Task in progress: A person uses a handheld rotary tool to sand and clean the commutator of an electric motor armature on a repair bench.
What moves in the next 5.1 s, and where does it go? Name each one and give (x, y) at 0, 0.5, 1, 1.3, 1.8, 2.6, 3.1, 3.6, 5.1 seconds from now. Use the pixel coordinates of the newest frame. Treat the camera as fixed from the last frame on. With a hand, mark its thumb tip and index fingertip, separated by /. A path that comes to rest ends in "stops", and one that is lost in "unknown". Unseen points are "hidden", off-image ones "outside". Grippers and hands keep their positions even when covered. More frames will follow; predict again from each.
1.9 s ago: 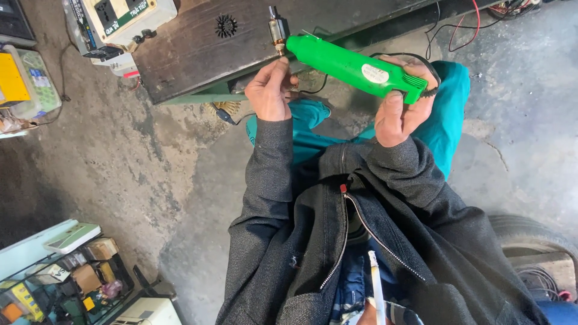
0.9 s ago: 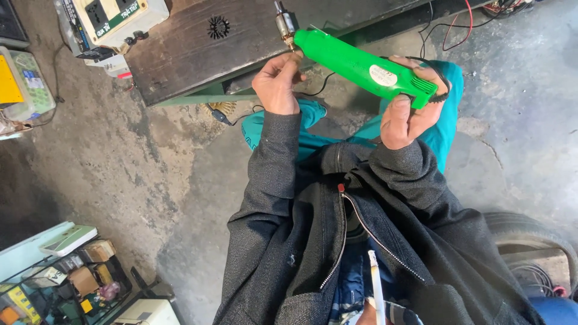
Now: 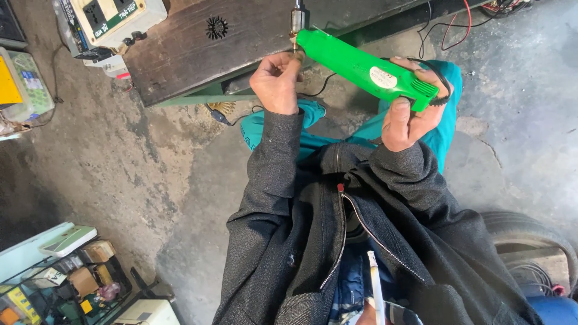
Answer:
green corded hot air gun: (366, 70) (366, 67) (362, 70) (357, 71) (349, 70) (341, 66) (337, 67) (333, 71) (351, 98)
small metal motor armature with copper windings: (299, 21) (292, 25) (281, 28) (273, 32) (263, 40) (256, 41) (249, 42) (244, 46) (260, 92)
left hand: (297, 58)/(294, 62) (296, 57)/(297, 66) (290, 57)/(293, 66) (286, 60)/(290, 67) (275, 64)/(284, 76) (265, 69)/(275, 73) (261, 65)/(264, 75) (256, 69)/(264, 76) (257, 103)/(263, 96)
right hand: (406, 102)/(417, 75) (406, 99)/(417, 72) (403, 98)/(412, 73) (399, 96)/(407, 71) (394, 90)/(400, 69) (389, 83)/(391, 65) (385, 84)/(388, 66) (382, 89)/(385, 70) (407, 111)/(409, 85)

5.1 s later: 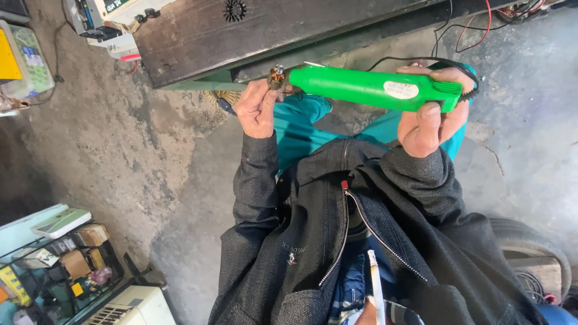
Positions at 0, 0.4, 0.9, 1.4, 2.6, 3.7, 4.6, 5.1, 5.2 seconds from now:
green corded hot air gun: (375, 88) (373, 101) (365, 106) (364, 106) (373, 106) (372, 101) (367, 103) (360, 103) (360, 104)
small metal motor armature with copper windings: (276, 79) (280, 79) (278, 83) (279, 85) (281, 104) (282, 105) (280, 96) stops
left hand: (273, 89)/(279, 83) (276, 90)/(276, 83) (269, 96)/(268, 89) (269, 99)/(269, 91) (276, 116)/(287, 114) (274, 117)/(289, 121) (277, 112)/(277, 102) stops
right hand: (434, 105)/(436, 78) (426, 126)/(435, 99) (409, 137)/(424, 106) (404, 133)/(418, 106) (437, 120)/(430, 98) (436, 108)/(431, 91) (420, 117)/(421, 91) (410, 122)/(413, 93) (407, 122)/(412, 94)

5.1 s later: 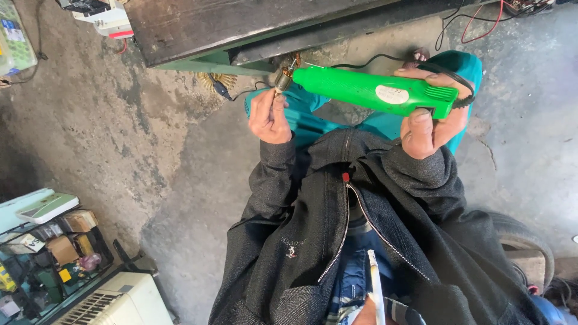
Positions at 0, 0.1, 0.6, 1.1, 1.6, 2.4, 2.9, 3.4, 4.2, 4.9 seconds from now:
green corded hot air gun: (373, 90) (373, 90) (374, 92) (377, 90) (383, 84) (366, 104) (365, 103) (368, 91) (371, 88) (362, 99)
small metal motor armature with copper windings: (284, 79) (284, 79) (285, 81) (287, 82) (286, 86) (289, 68) (294, 53) (297, 41) (296, 52) (291, 68)
left hand: (278, 98)/(276, 88) (278, 98)/(276, 89) (279, 99)/(277, 89) (280, 102)/(286, 94) (278, 101)/(291, 107) (280, 91)/(294, 98) (273, 81)/(279, 67) (278, 65)/(281, 52) (286, 60)/(283, 68) (277, 62)/(269, 89)
right hand: (426, 111)/(430, 81) (424, 111)/(430, 82) (423, 111)/(428, 82) (429, 110)/(441, 96) (451, 93)/(445, 72) (400, 129)/(412, 111) (393, 132)/(416, 96) (397, 124)/(416, 90) (404, 119)/(424, 88) (390, 127)/(408, 93)

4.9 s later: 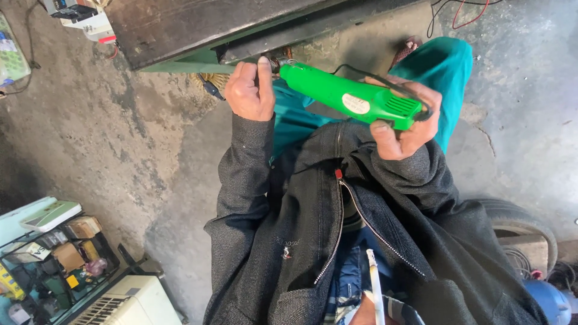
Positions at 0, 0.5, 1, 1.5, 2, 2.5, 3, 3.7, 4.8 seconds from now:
green corded hot air gun: (349, 95) (347, 96) (368, 87) (373, 88) (375, 89) (378, 88) (383, 84) (389, 82) (383, 82)
small metal motor armature with copper windings: (276, 66) (278, 69) (282, 69) (287, 75) (291, 82) (292, 86) (299, 93) (304, 103) (310, 110)
left hand: (262, 60)/(256, 89) (268, 62)/(262, 88) (268, 69)/(266, 80) (275, 84)/(272, 80) (277, 92)/(278, 83) (279, 98)/(281, 87) (285, 106)/(293, 98) (293, 113)/(302, 109) (296, 121)/(305, 114)
right hand: (379, 122)/(395, 87) (372, 124)/(395, 89) (409, 105)/(415, 82) (423, 98)/(426, 74) (426, 99)/(428, 74) (431, 92)/(428, 71) (432, 80)/(431, 64) (433, 77)/(431, 63) (426, 75)/(449, 49)

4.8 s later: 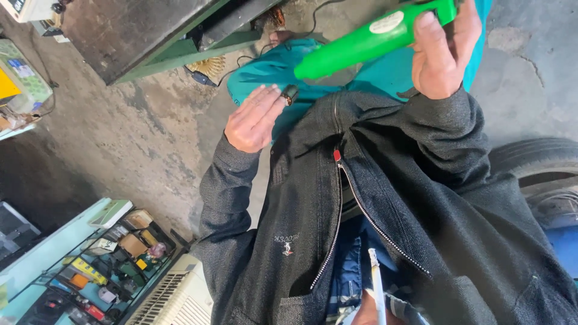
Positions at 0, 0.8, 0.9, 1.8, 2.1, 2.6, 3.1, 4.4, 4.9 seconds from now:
green corded hot air gun: (375, 40) (365, 79) (365, 84) (383, 80) (384, 81) (380, 81) (380, 83) (378, 81) (364, 89)
small metal motor armature with copper windings: (289, 95) (268, 77) (266, 76) (272, 99) (272, 105) (274, 112) (277, 113) (275, 91) (276, 87)
left hand: (276, 110)/(284, 100) (255, 96)/(265, 87) (257, 95)/(265, 83) (264, 102)/(278, 89) (264, 103)/(273, 92) (266, 102)/(276, 101) (293, 120)/(269, 102) (271, 102)/(277, 89) (269, 102)/(278, 91)
right hand: (428, 20)/outside (406, 93)/(413, 60) (408, 94)/(416, 62) (458, 77)/(450, 58) (458, 68)/(470, 49) (455, 62)/(445, 50) (450, 70)/(468, 49) (441, 85)/(438, 61) (412, 101)/(417, 69)

